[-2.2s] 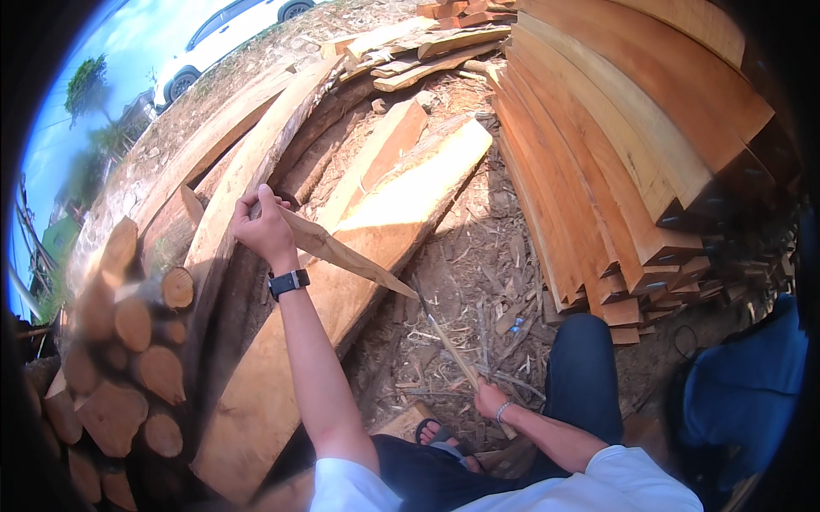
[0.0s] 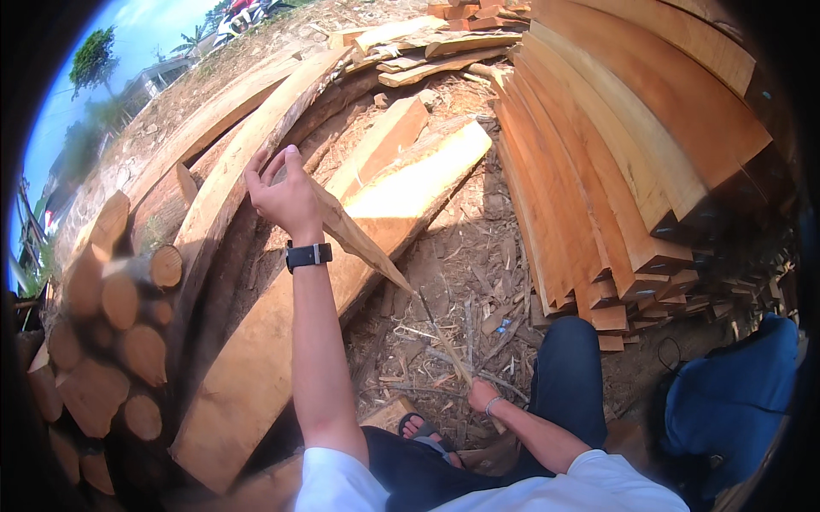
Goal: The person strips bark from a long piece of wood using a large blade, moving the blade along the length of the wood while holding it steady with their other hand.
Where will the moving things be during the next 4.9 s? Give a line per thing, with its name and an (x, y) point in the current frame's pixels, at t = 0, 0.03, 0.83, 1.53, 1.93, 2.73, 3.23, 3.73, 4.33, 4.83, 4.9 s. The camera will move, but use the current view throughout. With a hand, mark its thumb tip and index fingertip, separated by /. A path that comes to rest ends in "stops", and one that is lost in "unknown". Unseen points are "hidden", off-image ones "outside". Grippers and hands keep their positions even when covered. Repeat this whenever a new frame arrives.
tapered wooden stake: (348, 234) (346, 236) (326, 249) (331, 250) (329, 248) (333, 240) (335, 240) (334, 238) (338, 236) (334, 238) (327, 242)
left hand: (287, 147)/(278, 150) (289, 147)/(282, 150) (253, 171)/(256, 177) (260, 164)/(262, 172) (259, 166)/(264, 175) (277, 154)/(282, 161) (280, 157)/(283, 161) (281, 156)/(283, 159) (284, 156)/(287, 158) (275, 164)/(277, 163) (270, 171)/(272, 170)

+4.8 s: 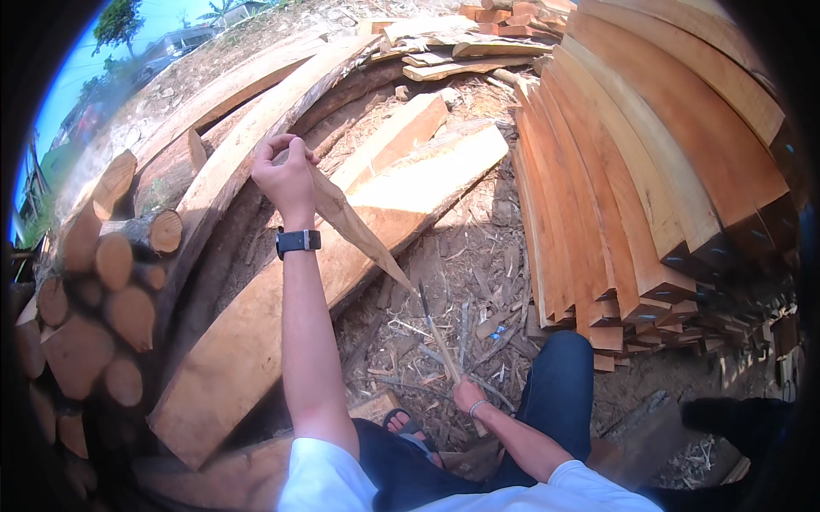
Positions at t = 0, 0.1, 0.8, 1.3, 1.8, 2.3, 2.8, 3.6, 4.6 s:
long wooden-handled blade: (441, 344) (437, 339) (444, 345) (451, 353) (447, 351) (453, 357) (437, 339) (475, 312) (445, 347)
left hand: (297, 137)/(299, 137) (290, 144)/(292, 143) (304, 134)/(303, 133) (307, 134)/(308, 132) (315, 131)/(317, 131) (316, 131)/(318, 130) (307, 136)/(309, 136) stops
right hand: (458, 384)/(465, 381) (450, 380)/(456, 378) (458, 382)/(464, 383) (463, 394)/(467, 392) (459, 384)/(464, 388) (459, 385)/(466, 390) (451, 373)/(447, 387) (468, 358)/(463, 365) (454, 383)/(461, 391)

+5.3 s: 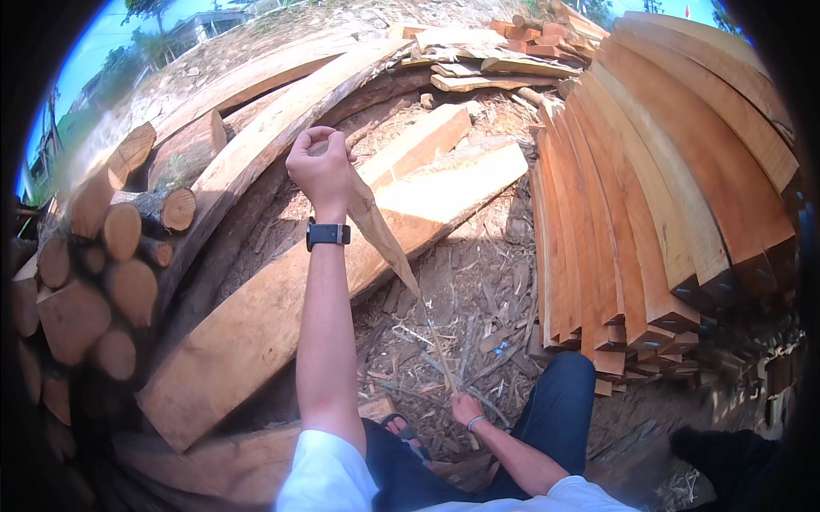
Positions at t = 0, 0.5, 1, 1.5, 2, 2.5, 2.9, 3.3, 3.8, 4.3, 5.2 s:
long wooden-handled blade: (442, 355) (439, 342) (444, 363) (446, 347) (442, 354) (440, 353) (458, 323) (438, 358) (451, 373) (452, 341) (436, 356)
right hand: (451, 391)/(453, 399) (452, 389)/(455, 390) (454, 400)/(461, 403) (457, 382)/(449, 394) (454, 397)/(461, 405) (451, 395)/(455, 397) (458, 381)/(464, 381) (450, 403)/(457, 400) (458, 415)/(464, 406) (455, 399)/(463, 392) (449, 397)/(454, 400)

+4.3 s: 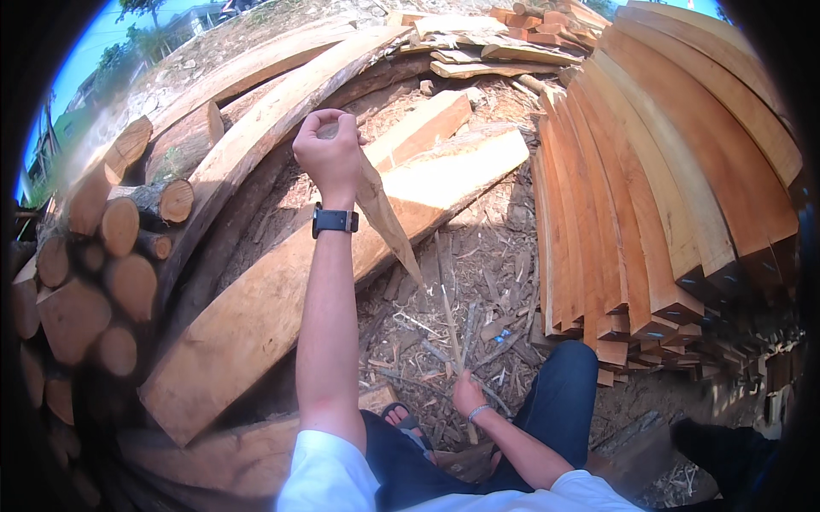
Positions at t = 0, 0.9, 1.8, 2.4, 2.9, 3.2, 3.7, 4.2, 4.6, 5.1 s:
long wooden-handled blade: (452, 329) (436, 345) (440, 349) (456, 349) (460, 312) (445, 352) (447, 327) (446, 310) (434, 345) (443, 357)
right hand: (455, 388)/(463, 381) (450, 387)/(454, 389) (448, 391)/(452, 395) (455, 392)/(462, 392) (458, 363)/(459, 367) (455, 392)/(461, 389) (455, 377)/(461, 375) (448, 372)/(450, 372) (441, 390)/(445, 389) (453, 392)/(461, 389)

